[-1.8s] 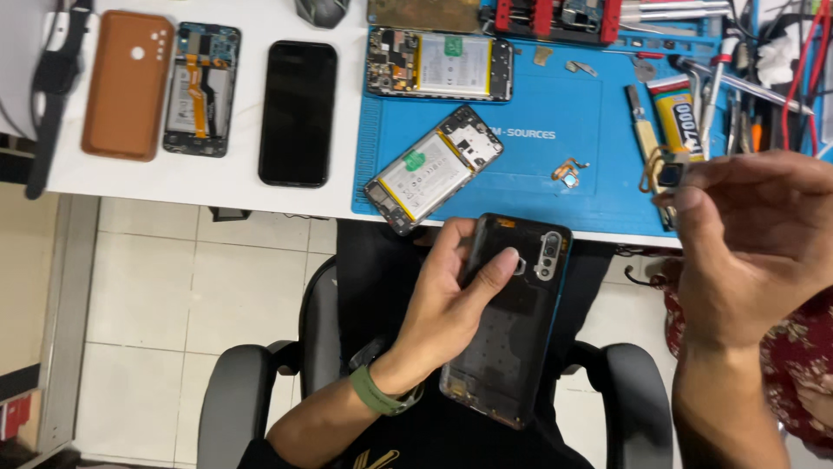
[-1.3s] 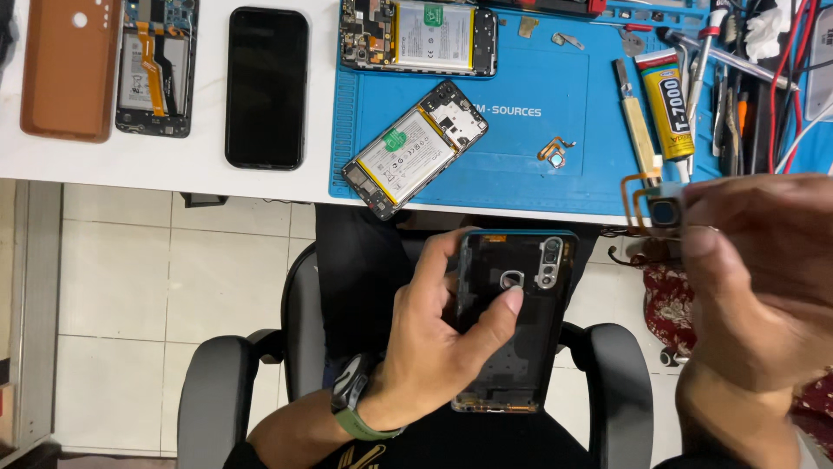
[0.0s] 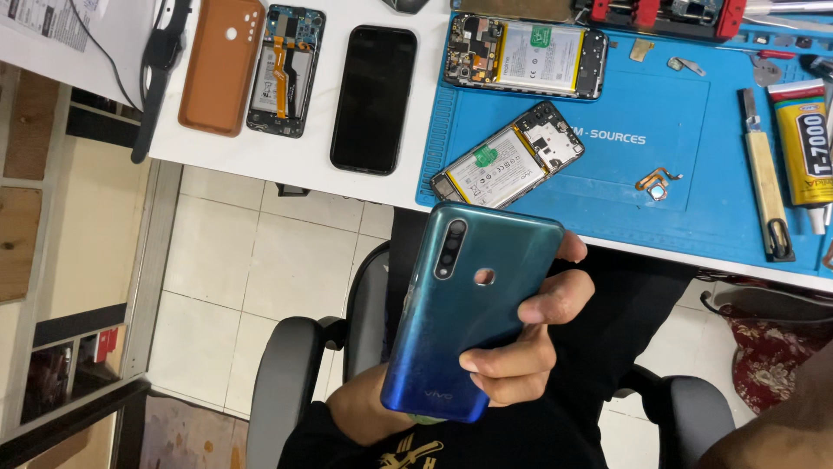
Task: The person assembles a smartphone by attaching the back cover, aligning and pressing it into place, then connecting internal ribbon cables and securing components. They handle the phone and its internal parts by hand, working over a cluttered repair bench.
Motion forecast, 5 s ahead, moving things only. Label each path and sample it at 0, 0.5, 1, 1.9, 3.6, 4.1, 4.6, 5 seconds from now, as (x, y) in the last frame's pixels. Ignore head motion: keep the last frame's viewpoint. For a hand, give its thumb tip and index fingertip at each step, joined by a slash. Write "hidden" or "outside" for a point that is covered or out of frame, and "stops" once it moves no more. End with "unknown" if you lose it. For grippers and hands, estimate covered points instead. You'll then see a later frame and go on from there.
blue Vivo phone back cover: (471, 313) (479, 305) (516, 326) (597, 355) (357, 362) (286, 361) (318, 361) (406, 315)
fingerprint sensor with orange ribbon cable: hidden hidden outside (604, 296) hidden hidden hidden (403, 277)
left hand: (502, 256)/(580, 260) (521, 260)/(589, 258) (547, 273)/(600, 250) (590, 343)/(600, 268) (357, 430)/(374, 317) (278, 418)/(294, 320) (297, 393)/(307, 318) (380, 326)/(372, 261)

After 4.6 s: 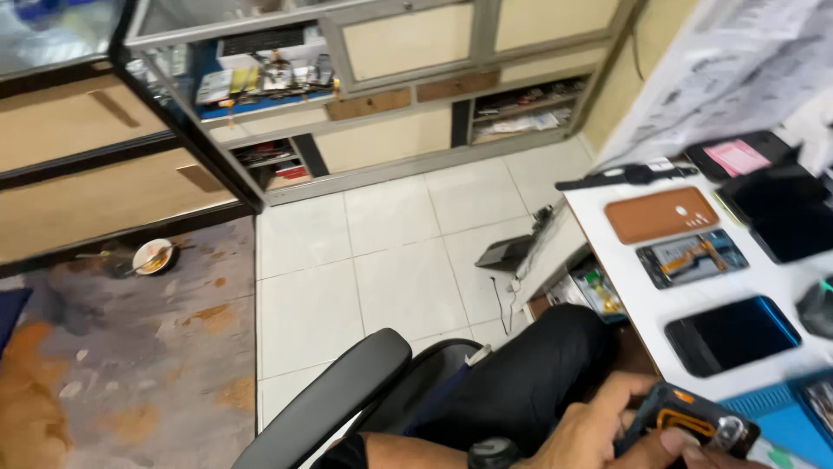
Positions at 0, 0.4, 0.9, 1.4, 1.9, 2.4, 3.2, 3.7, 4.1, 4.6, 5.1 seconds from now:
blue Vivo phone back cover: (683, 436) outside outside outside outside outside outside outside outside outside outside
fingerprint sensor with orange ribbon cable: hidden (762, 465) outside outside outside outside hidden hidden hidden outside outside
left hand: (681, 441)/(669, 401) outside/(743, 429) outside outside outside outside outside outside outside outside outside

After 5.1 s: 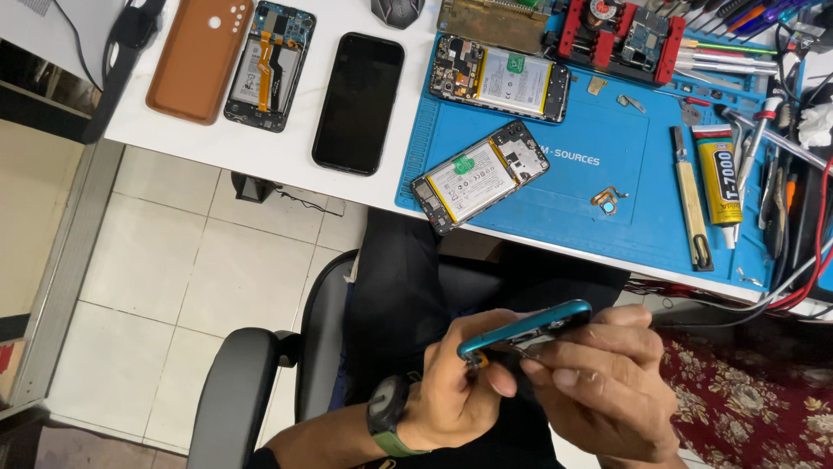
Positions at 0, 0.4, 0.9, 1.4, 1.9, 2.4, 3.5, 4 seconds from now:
blue Vivo phone back cover: (523, 341) (519, 342) (516, 340) (524, 335) (507, 328) (507, 323) (517, 303) (534, 311)
fingerprint sensor with orange ribbon cable: (495, 356) (502, 351) (504, 344) (514, 329) (497, 306) (496, 302) (508, 268) (529, 276)
left hand: (510, 372)/(515, 325) (513, 370)/(507, 323) (507, 357)/(507, 319) (514, 353)/(510, 313) (509, 324)/(492, 302) (505, 313)/(490, 293) (511, 304)/(489, 256) (515, 307)/(508, 243)
right hand: (527, 368)/(565, 390) (536, 355)/(566, 377) (526, 346)/(560, 360) (530, 335)/(588, 342) (538, 331)/(559, 314) (536, 324)/(564, 314) (536, 278)/(539, 284) (552, 284)/(560, 298)

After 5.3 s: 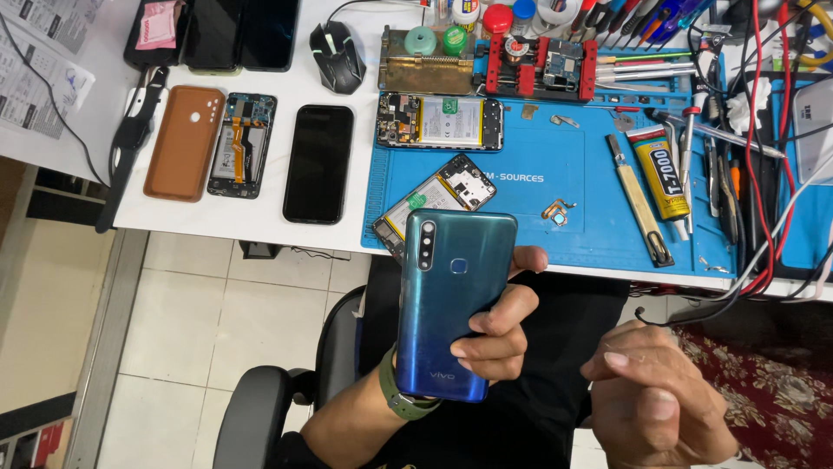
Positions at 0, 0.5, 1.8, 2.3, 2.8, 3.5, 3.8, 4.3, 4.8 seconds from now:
blue Vivo phone back cover: (456, 306) (540, 332) (514, 338) (410, 315) (492, 342) (531, 328) (553, 330) (560, 318) (565, 313)
fingerprint sensor with orange ribbon cable: (458, 266) hidden (501, 303) (437, 274) (479, 273) (523, 273) (555, 285) (554, 283) (553, 298)
left hand: (454, 259)/(539, 273) (528, 287)/(532, 296) (513, 314)/(504, 303) (469, 261)/(504, 262) (508, 282)/(536, 257) (529, 289)/(506, 246) (554, 306)/(536, 249) (547, 307)/(522, 256) (548, 321)/(518, 278)
right hand: (664, 402)/(621, 365) (651, 404)/(611, 326) outside unknown

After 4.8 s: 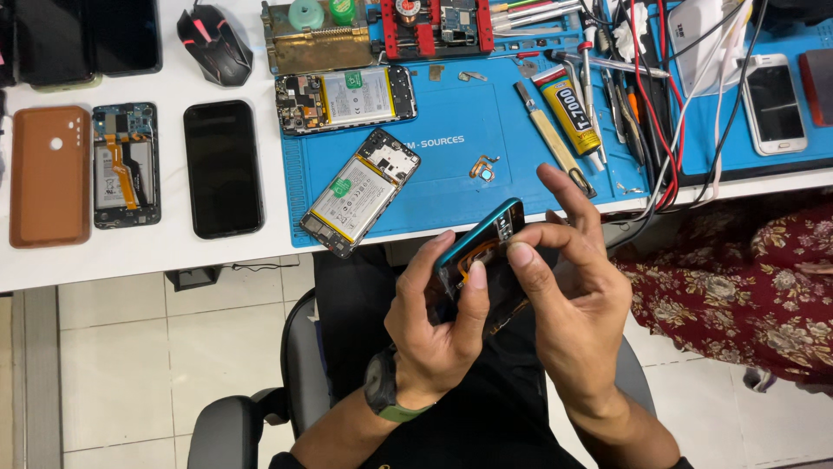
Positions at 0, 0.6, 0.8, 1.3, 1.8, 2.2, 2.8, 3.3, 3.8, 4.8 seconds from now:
blue Vivo phone back cover: (492, 271) (509, 274) (519, 284) (516, 290) (522, 289) (524, 286) (522, 286) (526, 284) (528, 282) (522, 304)
fingerprint sensor with orange ribbon cable: (479, 258) (481, 263) (489, 270) (492, 284) (491, 296) stops
left hand: (479, 283)/(441, 246) (483, 287)/(465, 239) (488, 290)/(498, 254) (473, 303)/(488, 294) (476, 307)/(488, 298) (476, 308)/(491, 300) (476, 308)/(490, 300) (474, 307)/(484, 298) stops
right hand: (519, 255)/(514, 256) (529, 275)/(586, 219) (534, 279)/(589, 215) (537, 277)/(575, 216) (514, 288)/(511, 284) (517, 286)/(513, 285) (513, 289)/(508, 282) (510, 283)/(506, 281) (517, 283)/(507, 273) (493, 291)/(496, 283)

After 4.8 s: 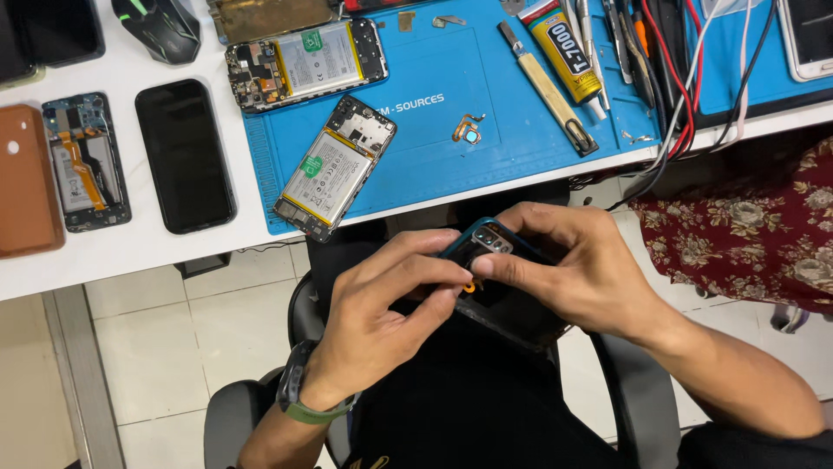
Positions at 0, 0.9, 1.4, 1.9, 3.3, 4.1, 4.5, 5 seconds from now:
blue Vivo phone back cover: (510, 287) (486, 281) (485, 260) (447, 252) (382, 287) (559, 103) (558, 76) (368, 135)
fingerprint sensor with orange ribbon cable: (472, 279) (455, 253) (466, 225) (427, 211) hidden (543, 58) (534, 27) hidden
opened phone body with battery: (335, 168) (335, 168) (335, 168) (335, 168) (335, 168) (353, 171) (357, 175) (368, 170)
left hand: (453, 292)/(464, 287) (445, 278)/(427, 225) (459, 253)/(448, 271) (410, 229)/(423, 204) (349, 238)/(385, 221) (373, 203)/(312, 160) (360, 192)/(341, 170) (362, 227)/(376, 217)
right hand: (479, 274)/(483, 264) (481, 257)/(499, 255) (484, 215)/(516, 238) (461, 265)/(456, 220) (449, 397)/(441, 299) (587, 144)/(606, 116) (586, 129)/(608, 87) (428, 132)/(395, 124)

